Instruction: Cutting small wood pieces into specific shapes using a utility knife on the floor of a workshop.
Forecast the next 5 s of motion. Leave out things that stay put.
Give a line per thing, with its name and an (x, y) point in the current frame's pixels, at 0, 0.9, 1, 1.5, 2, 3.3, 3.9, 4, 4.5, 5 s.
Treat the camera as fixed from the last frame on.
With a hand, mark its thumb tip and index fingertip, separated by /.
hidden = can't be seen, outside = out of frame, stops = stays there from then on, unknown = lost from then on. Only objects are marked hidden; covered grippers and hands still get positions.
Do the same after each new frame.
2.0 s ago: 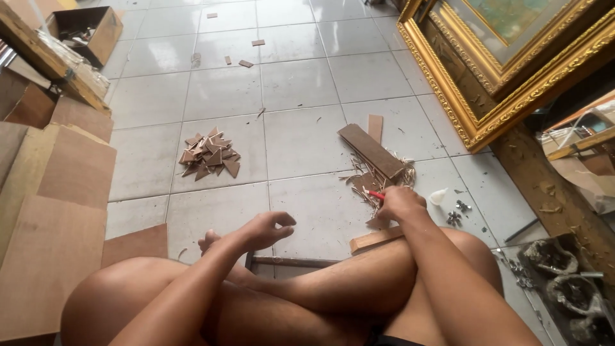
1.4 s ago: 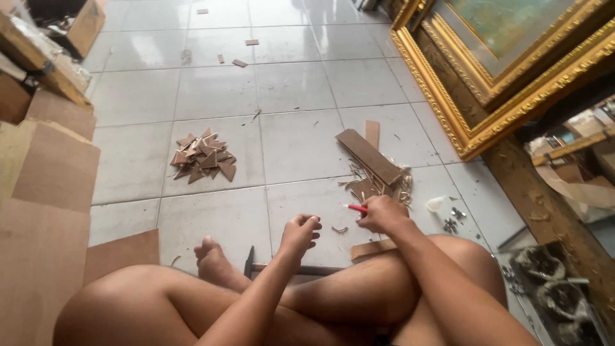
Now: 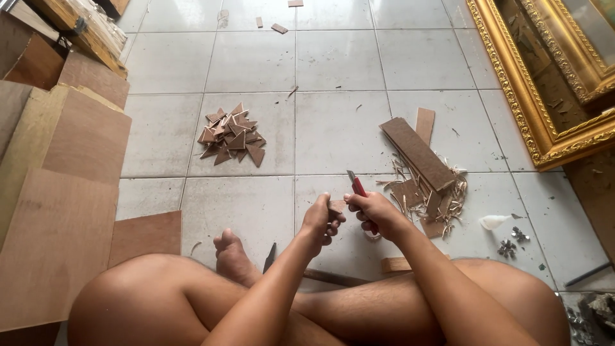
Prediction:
red utility knife: (359, 189) (352, 227) (352, 228) (351, 227) (350, 227) (344, 220) (338, 212) (341, 210) (371, 191) (373, 181)
left hand: (331, 198)/(342, 218) (323, 213)/(332, 220) (323, 213)/(332, 220) (323, 213)/(331, 220) (322, 215)/(330, 221) (323, 212)/(328, 216) (324, 213)/(330, 219) (325, 211)/(330, 219) (349, 200)/(347, 218) (359, 205)/(358, 201)
right hand: (345, 200)/(348, 207) (338, 218)/(357, 245) (339, 219)/(357, 246) (340, 220)/(357, 244) (338, 219)/(357, 245) (334, 213)/(354, 238) (335, 203)/(355, 228) (339, 203)/(357, 226) (348, 199)/(355, 202) (352, 187)/(357, 190)

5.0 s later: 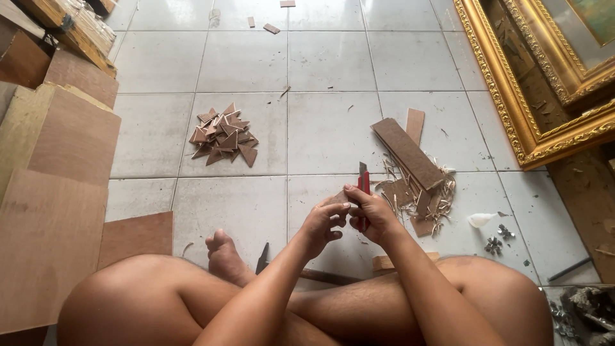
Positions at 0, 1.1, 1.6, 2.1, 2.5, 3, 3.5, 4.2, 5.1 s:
red utility knife: (364, 182) (365, 185) (352, 191) (354, 191) (368, 185) (357, 192) (358, 187) (344, 196) (331, 219)
small angular plywood piece: (337, 200) (325, 196) (327, 200) (327, 201) (329, 201) (327, 202) (334, 202) (321, 204) (316, 206)
left hand: (351, 205)/(349, 201) (333, 192)/(328, 196) (336, 200)/(330, 203) (337, 203)/(330, 203) (341, 203)/(333, 203) (336, 206)/(329, 203) (345, 209)/(344, 212) (317, 203)/(326, 209) (312, 206)/(318, 214)
right hand: (344, 187)/(348, 190) (345, 186)/(347, 190) (345, 195)/(347, 205) (342, 197)/(343, 202) (352, 194)/(353, 198) (339, 200)/(344, 209) (339, 188)/(343, 194) (333, 196)/(335, 216) (325, 212)/(342, 239)

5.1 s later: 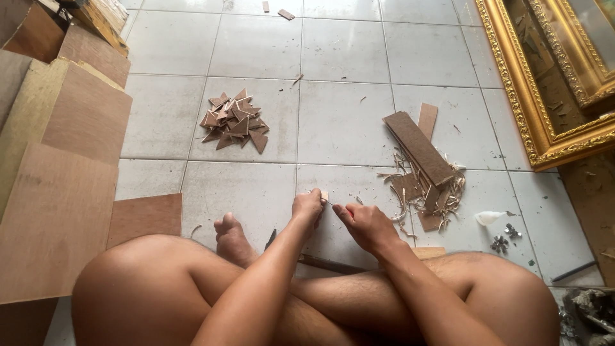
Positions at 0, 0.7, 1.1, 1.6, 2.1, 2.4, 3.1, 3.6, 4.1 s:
red utility knife: (340, 209) (340, 208) (341, 208) (344, 210) (338, 203) (337, 206) (336, 199) (335, 197) (369, 184)
small angular plywood piece: (324, 196) (324, 196) (324, 196) (325, 196) (326, 195) (326, 195) (326, 196) (326, 195) (342, 192)
left hand: (319, 196)/(326, 203) (320, 196)/(326, 204) (320, 195)/(326, 203) (320, 195)/(327, 203) (326, 196)/(328, 204) (323, 193)/(328, 203) (325, 196)/(327, 205) (325, 194)/(330, 203) (340, 188)/(338, 201)
right hand: (335, 201)/(349, 228) (336, 202)/(349, 229) (334, 201)/(349, 228) (334, 201)/(349, 232) (330, 194)/(345, 223) (332, 199)/(347, 230) (335, 191)/(347, 219) (334, 187)/(348, 209) (346, 181)/(349, 195)

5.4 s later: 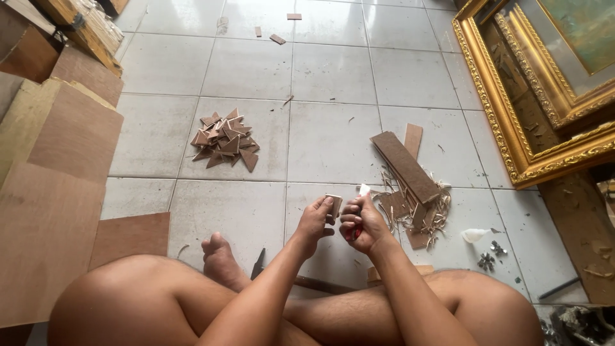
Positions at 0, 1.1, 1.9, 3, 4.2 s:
red utility knife: (360, 210) (325, 156) (421, 188) (427, 186) (370, 193)
small angular plywood piece: (333, 205) (214, 165) stops
dark rectangular plywood piece: (393, 205) (393, 205) (393, 205) (405, 195) (326, 201)
left hand: (332, 198)/(339, 202) (314, 190)/(317, 198) (321, 192)/(336, 207) (338, 200)/(339, 208) (316, 203)/(315, 188)
right hand: (352, 196)/(357, 203) (309, 157)/(312, 176) (408, 203)/(413, 194) (416, 191)/(414, 185) (355, 196)/(355, 199)

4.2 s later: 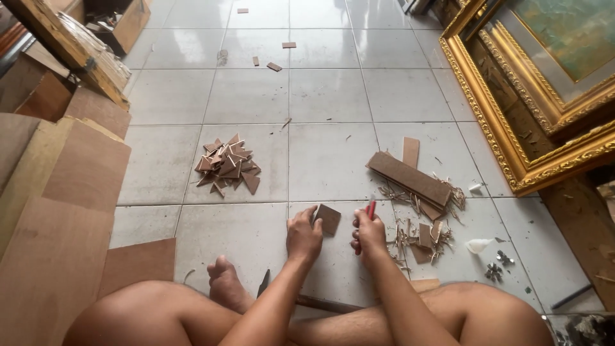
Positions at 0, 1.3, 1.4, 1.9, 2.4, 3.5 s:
red utility knife: (371, 209) (332, 209) (333, 209) (332, 208) (331, 210) (346, 245)
left hand: (318, 221)/(316, 207) (327, 225)/(318, 219) stops
right hand: (356, 212)/(357, 215) (336, 218)/(341, 216) (337, 218)/(341, 215) (336, 218)/(341, 216) (331, 223)/(341, 220) (345, 261)/(348, 259)

